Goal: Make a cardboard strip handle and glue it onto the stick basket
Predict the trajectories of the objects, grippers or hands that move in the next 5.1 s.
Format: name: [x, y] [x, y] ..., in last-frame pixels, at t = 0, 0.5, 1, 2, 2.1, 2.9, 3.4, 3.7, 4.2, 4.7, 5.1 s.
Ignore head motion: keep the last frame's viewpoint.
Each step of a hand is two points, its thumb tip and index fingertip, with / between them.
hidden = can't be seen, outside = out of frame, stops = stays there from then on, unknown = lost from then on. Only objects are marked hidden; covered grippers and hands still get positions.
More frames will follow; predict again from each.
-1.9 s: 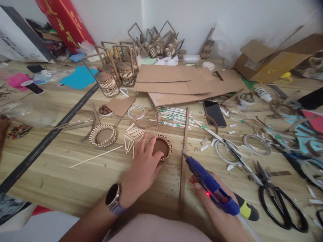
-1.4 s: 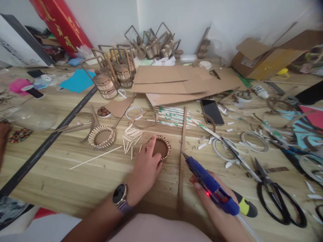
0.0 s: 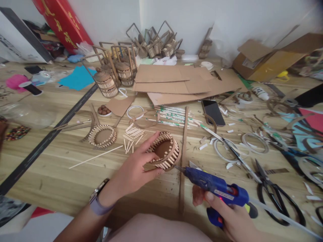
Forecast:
blue hot glue gun: [217, 188] [218, 188] [219, 188] [216, 166] [215, 165] [210, 168] [217, 170] [216, 170] [217, 173] [228, 174] [224, 175]
round stick basket: [164, 151] [165, 152] [165, 152] [172, 154] [174, 155] [176, 158] [177, 160] [179, 160] [180, 161] [169, 153] [163, 147]
left hand: [160, 168]/[162, 165] [159, 169]/[159, 169] [159, 169]/[158, 171] [170, 172]/[171, 172] [171, 172]/[173, 173] [176, 176]/[179, 169] [181, 178]/[184, 164] [183, 180]/[183, 168] [183, 183]/[185, 158] [169, 168]/[170, 165] [160, 159]/[161, 156]
right hand: [204, 186]/[198, 203] [204, 187]/[201, 206] [206, 188]/[206, 209] [195, 167]/[200, 162] [192, 166]/[197, 160] [187, 170]/[190, 161] [191, 170]/[196, 166] [192, 172]/[196, 166] [202, 172]/[199, 169] [204, 169]/[207, 173] [201, 170]/[203, 175]

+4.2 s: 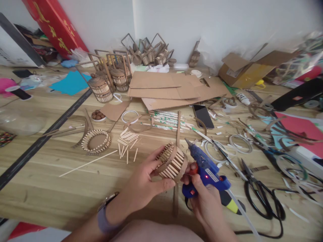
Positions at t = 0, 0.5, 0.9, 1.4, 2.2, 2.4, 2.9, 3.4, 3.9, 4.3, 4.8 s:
blue hot glue gun: [206, 172] [216, 172] [213, 173] [210, 174] [210, 177] [209, 175] [187, 181] [219, 169] [218, 173] [216, 174] [207, 173]
round stick basket: [173, 163] [163, 155] [158, 150] [158, 151] [160, 137] stops
round stick basket: [96, 141] [96, 141] [96, 141] [96, 141] [96, 141] [96, 141] [97, 144] [159, 167] [165, 165] [168, 167] [170, 172]
long cardboard strip: [178, 163] [178, 163] [178, 163] [178, 163] [178, 163] [178, 163] [178, 163] [196, 140] stops
left hand: [176, 183]/[177, 159] [163, 170]/[164, 168] [154, 162]/[155, 159] [151, 160]/[157, 148] [163, 150]/[161, 137] [137, 147]/[137, 136] [98, 151]/[99, 153] [168, 182]/[163, 183] [155, 171]/[156, 172] [163, 173]/[163, 174] [169, 171]/[169, 171]
right hand: [193, 172]/[190, 169] [195, 169]/[198, 173] [192, 170]/[195, 175] [190, 171]/[193, 175] [187, 178]/[193, 177] [190, 179]/[195, 178] [173, 184]/[173, 185] [200, 167]/[205, 166] [198, 173]/[202, 170] [197, 172]/[200, 173] [186, 171]/[192, 170]

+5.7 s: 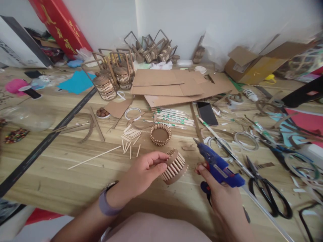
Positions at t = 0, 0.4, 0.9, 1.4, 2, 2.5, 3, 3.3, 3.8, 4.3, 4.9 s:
blue hot glue gun: [219, 169] [220, 171] [223, 173] [215, 179] [209, 179] [206, 179] [211, 179] [214, 179] [219, 180] [215, 180] [215, 181]
round stick basket: [174, 167] [172, 170] [173, 172] [176, 172] [173, 159] [171, 159] [173, 156] [173, 160] [172, 159] [172, 160] [172, 163]
left hand: [168, 165]/[172, 159] [165, 170]/[171, 165] [162, 173]/[169, 171] [170, 177]/[177, 175] [180, 170]/[181, 174] [180, 170]/[182, 165] [178, 166]/[188, 167] [176, 164]/[183, 165] [170, 163]/[175, 162] [171, 164]/[175, 163] [171, 164]/[170, 159]
right hand: [199, 165]/[202, 165] [198, 165]/[201, 169] [196, 168]/[199, 165] [186, 171]/[189, 167] [188, 167]/[191, 169] stops

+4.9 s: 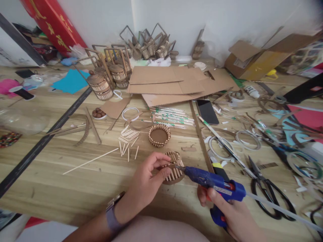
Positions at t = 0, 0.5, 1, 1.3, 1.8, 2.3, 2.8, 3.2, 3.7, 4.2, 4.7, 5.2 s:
blue hot glue gun: [217, 186] [216, 194] [220, 197] [219, 197] [220, 194] [217, 195] [217, 195] [218, 194] [221, 185] [206, 180] [206, 175] [207, 172]
left hand: [170, 168]/[170, 162] [176, 167]/[165, 160] [175, 168]/[165, 163] [175, 170]/[166, 163] [175, 169]/[166, 163] [173, 169]/[165, 163] [170, 166]/[164, 161] [169, 166]/[164, 160] [168, 165]/[165, 160] [163, 165]/[163, 160] [161, 156]/[167, 150] [167, 179]/[168, 157]
right hand: [206, 185]/[204, 201] [200, 192]/[201, 204] [203, 195]/[201, 206] [202, 195]/[200, 203] [205, 190]/[202, 205] [201, 194]/[200, 206] [205, 194]/[200, 208] [206, 193]/[201, 208] [206, 182]/[199, 188] [190, 177]/[187, 181] [192, 174]/[190, 176] [193, 170]/[191, 171]

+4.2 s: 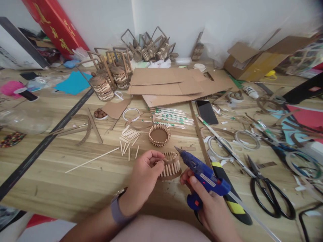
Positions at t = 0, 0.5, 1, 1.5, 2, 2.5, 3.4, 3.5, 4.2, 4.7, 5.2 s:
blue hot glue gun: [204, 177] [204, 173] [205, 170] [218, 185] [214, 187] [213, 186] [214, 187] [214, 187] [214, 187] [216, 188] [219, 175]
round stick basket: [169, 166] [169, 165] [168, 164] [166, 161] [167, 161] [167, 160] stops
left hand: [163, 163]/[163, 158] [161, 154]/[167, 149] [167, 177]/[168, 156] [167, 172]/[168, 166] [168, 172]/[168, 167] [167, 173]/[168, 170] [170, 174]/[169, 173] [169, 174]/[169, 172] [167, 174]/[166, 174] [166, 174]/[166, 174] [168, 170]/[169, 170]
right hand: [189, 175]/[186, 179] [191, 172]/[189, 174] [192, 168]/[190, 169] [209, 185]/[202, 197] [205, 188]/[202, 203] [203, 186]/[201, 201] [204, 187]/[205, 206] [204, 186]/[205, 205] [203, 186]/[206, 202] [204, 188]/[206, 202] [201, 176]/[202, 173]

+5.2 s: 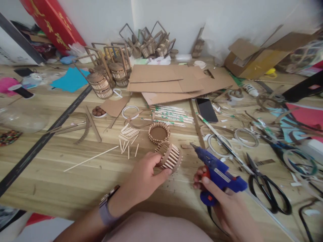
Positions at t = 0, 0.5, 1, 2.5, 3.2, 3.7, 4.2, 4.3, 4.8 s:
blue hot glue gun: [219, 173] [208, 162] [209, 161] [223, 166] [215, 194] [205, 197] [201, 199] stops
left hand: [168, 168]/[169, 168] [173, 171]/[175, 177] [175, 173]/[177, 180] [173, 170]/[172, 174] [169, 164]/[174, 163] [172, 165]/[176, 164] stops
right hand: [201, 174]/[202, 171] [184, 165]/[193, 159] [188, 166]/[194, 157] [199, 162]/[202, 163] [194, 187]/[195, 193] [187, 189]/[193, 197] [192, 189]/[193, 191] [192, 190]/[193, 191] [196, 189]/[195, 193]

